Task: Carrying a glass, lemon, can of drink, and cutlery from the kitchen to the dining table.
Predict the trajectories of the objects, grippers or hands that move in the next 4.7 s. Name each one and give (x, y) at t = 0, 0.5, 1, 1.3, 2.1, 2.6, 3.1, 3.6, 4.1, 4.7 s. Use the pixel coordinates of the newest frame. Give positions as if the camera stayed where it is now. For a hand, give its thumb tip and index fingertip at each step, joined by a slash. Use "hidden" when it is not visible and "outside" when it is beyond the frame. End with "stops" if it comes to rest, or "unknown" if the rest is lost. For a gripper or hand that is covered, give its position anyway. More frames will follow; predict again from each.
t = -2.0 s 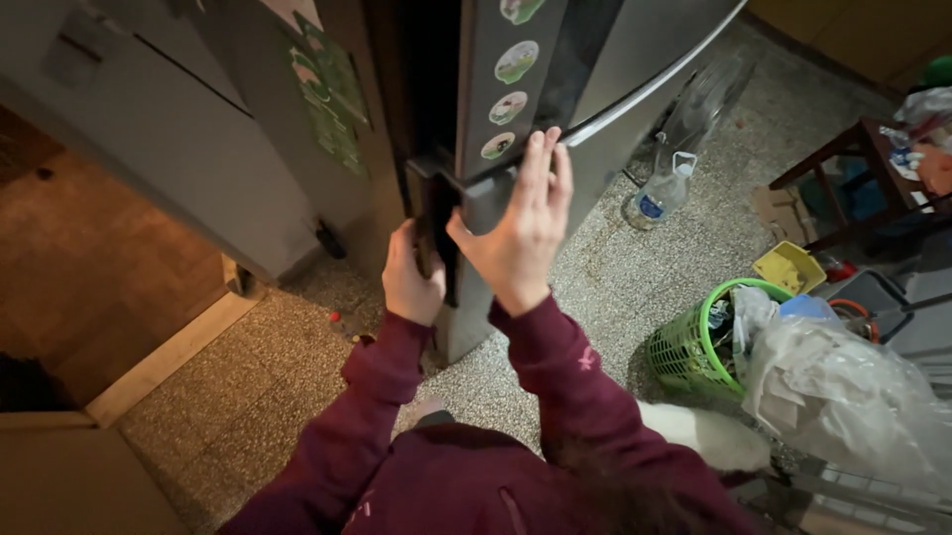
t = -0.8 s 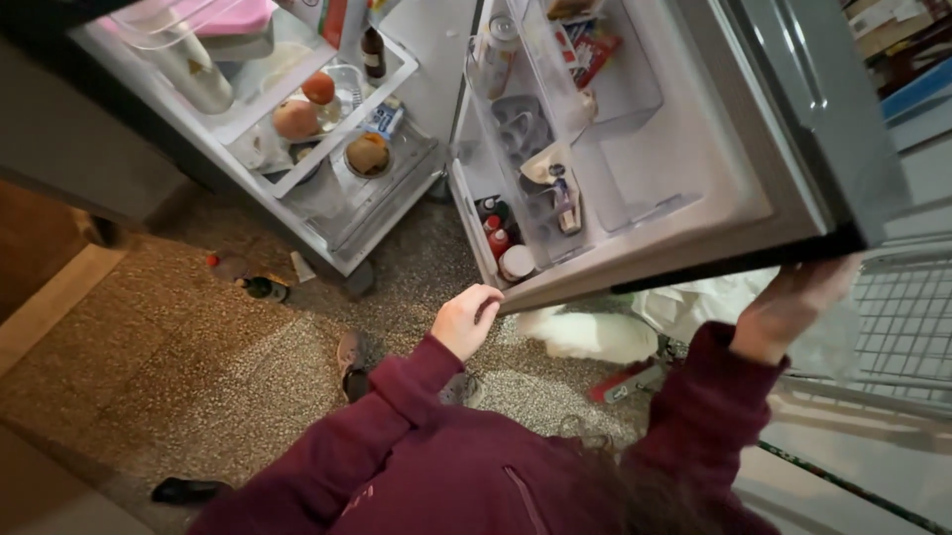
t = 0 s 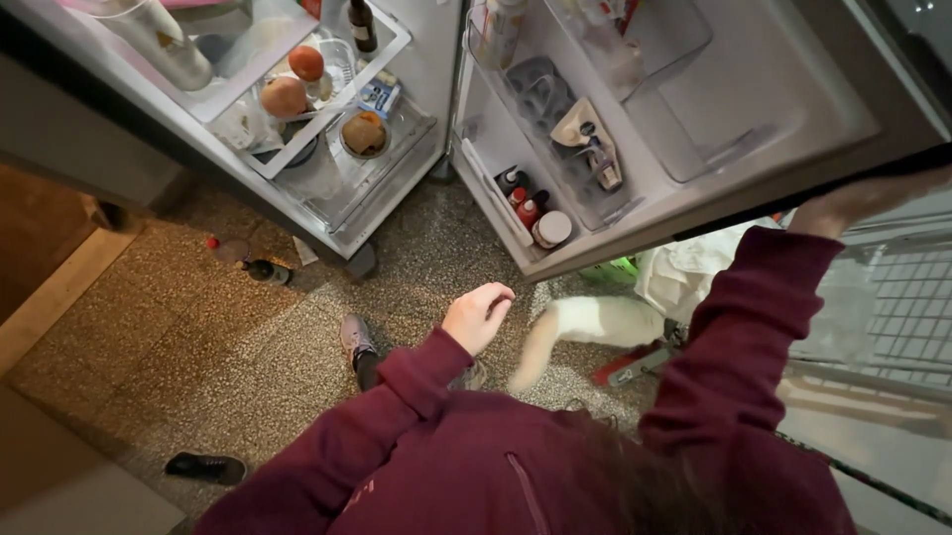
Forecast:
gray lower refrigerator door: (677, 119) (674, 107) (671, 95) (671, 95) (671, 95) (671, 95) (671, 95) (668, 118) (626, 126) (475, 115)
silver, red and yellow drink can: (503, 27) (503, 27) (503, 27) (503, 27) (513, 29) (510, 40) (521, 105) (515, 192) (449, 249) (225, 392)
left hand: (507, 303)/(509, 295) (504, 307)/(506, 301) (499, 292)/(498, 286) (506, 190)/(508, 180) (485, 73)/(498, 29) (500, 104)/(494, 34) (521, 171)/(514, 124) (520, 248)/(513, 182) (476, 288)/(445, 226) (308, 401)/(256, 349)

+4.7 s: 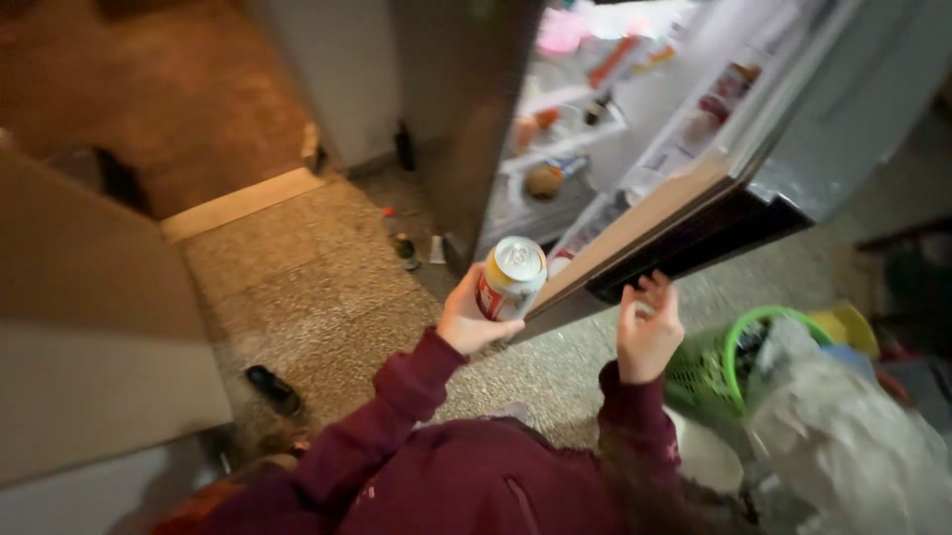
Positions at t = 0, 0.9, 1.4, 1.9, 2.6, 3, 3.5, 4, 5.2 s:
silver, red and yellow drink can: (510, 279) (237, 183) (111, 85) outside outside outside outside outside outside
left hand: (522, 326)/(503, 270) (283, 219)/(241, 190) (162, 112)/(119, 92) outside outside outside outside outside outside
right hand: (627, 286)/(649, 275) (286, 224)/(288, 182) (179, 134)/(172, 103) (51, 20)/outside outside outside outside outside outside

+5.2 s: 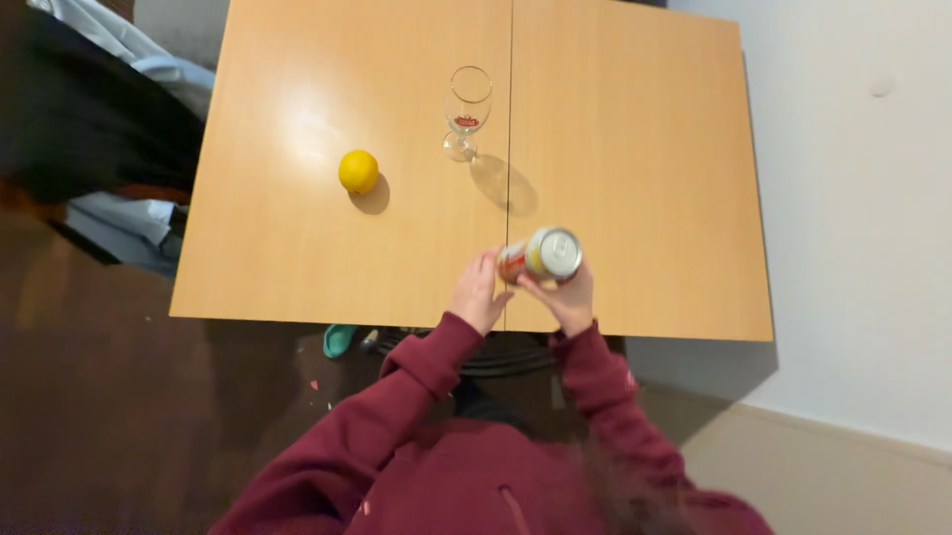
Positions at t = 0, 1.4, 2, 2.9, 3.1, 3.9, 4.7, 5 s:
silver, red and yellow drink can: (540, 257) (527, 139) (527, 139) hidden hidden hidden hidden hidden
left hand: (510, 293)/(500, 245) (483, 238)/(479, 225) (262, 500)/(246, 497) outside outside outside outside outside
right hand: (522, 273)/(548, 237) (540, 216)/(539, 207) (274, 453)/(249, 435) outside outside outside outside outside

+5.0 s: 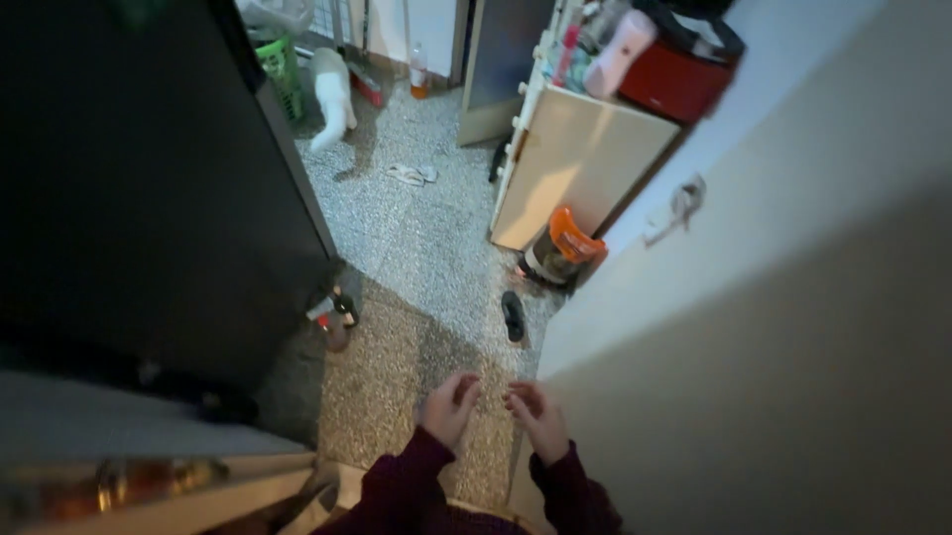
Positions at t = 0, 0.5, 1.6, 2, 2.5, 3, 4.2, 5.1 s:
left hand: (477, 387)/(476, 379) (460, 224)/(460, 217) (351, 32)/(346, 30) (272, 11)/(267, 10) outside outside outside outside
right hand: (514, 399)/(512, 386) (495, 230)/(493, 228) (378, 38)/(376, 46) (291, 7)/(288, 11) outside outside outside outside

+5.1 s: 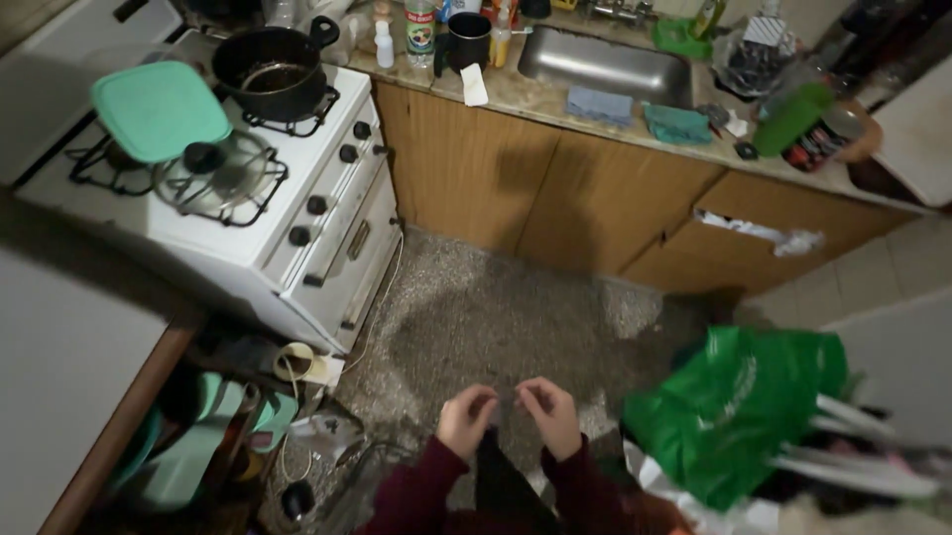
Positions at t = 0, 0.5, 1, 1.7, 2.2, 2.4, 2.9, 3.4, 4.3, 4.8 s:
fork with purple handle: hidden hidden hidden hidden outside outside outside outside (455, 225) (527, 432)
left hand: (493, 402)/(492, 396) (528, 238)/(525, 234) (517, 118)/(516, 115) (536, 11)/(534, 8) outside outside outside (466, 7)/(469, 13) (481, 216)/(476, 224) (548, 401)/(547, 412)
right hand: (524, 391)/(519, 390) (553, 228)/(549, 228) (532, 117)/(531, 118) outside outside outside outside outside (466, 217)/(456, 231) (532, 409)/(523, 427)

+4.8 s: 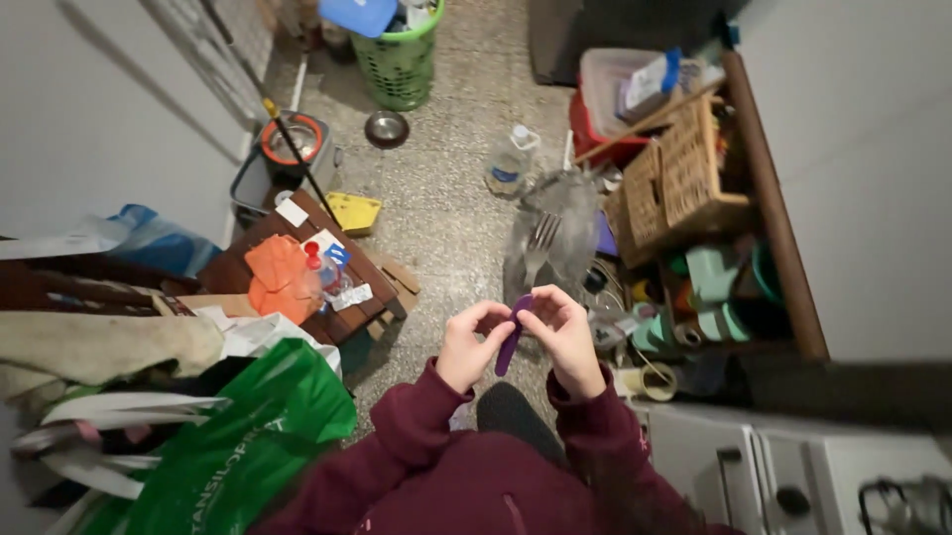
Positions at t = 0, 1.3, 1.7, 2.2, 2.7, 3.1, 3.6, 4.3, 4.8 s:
fork with purple handle: (525, 293) outside outside outside outside outside outside outside outside
left hand: (510, 325)/(509, 315) outside outside outside outside outside outside outside outside
right hand: (522, 316)/(528, 298) outside outside outside outside outside outside outside outside

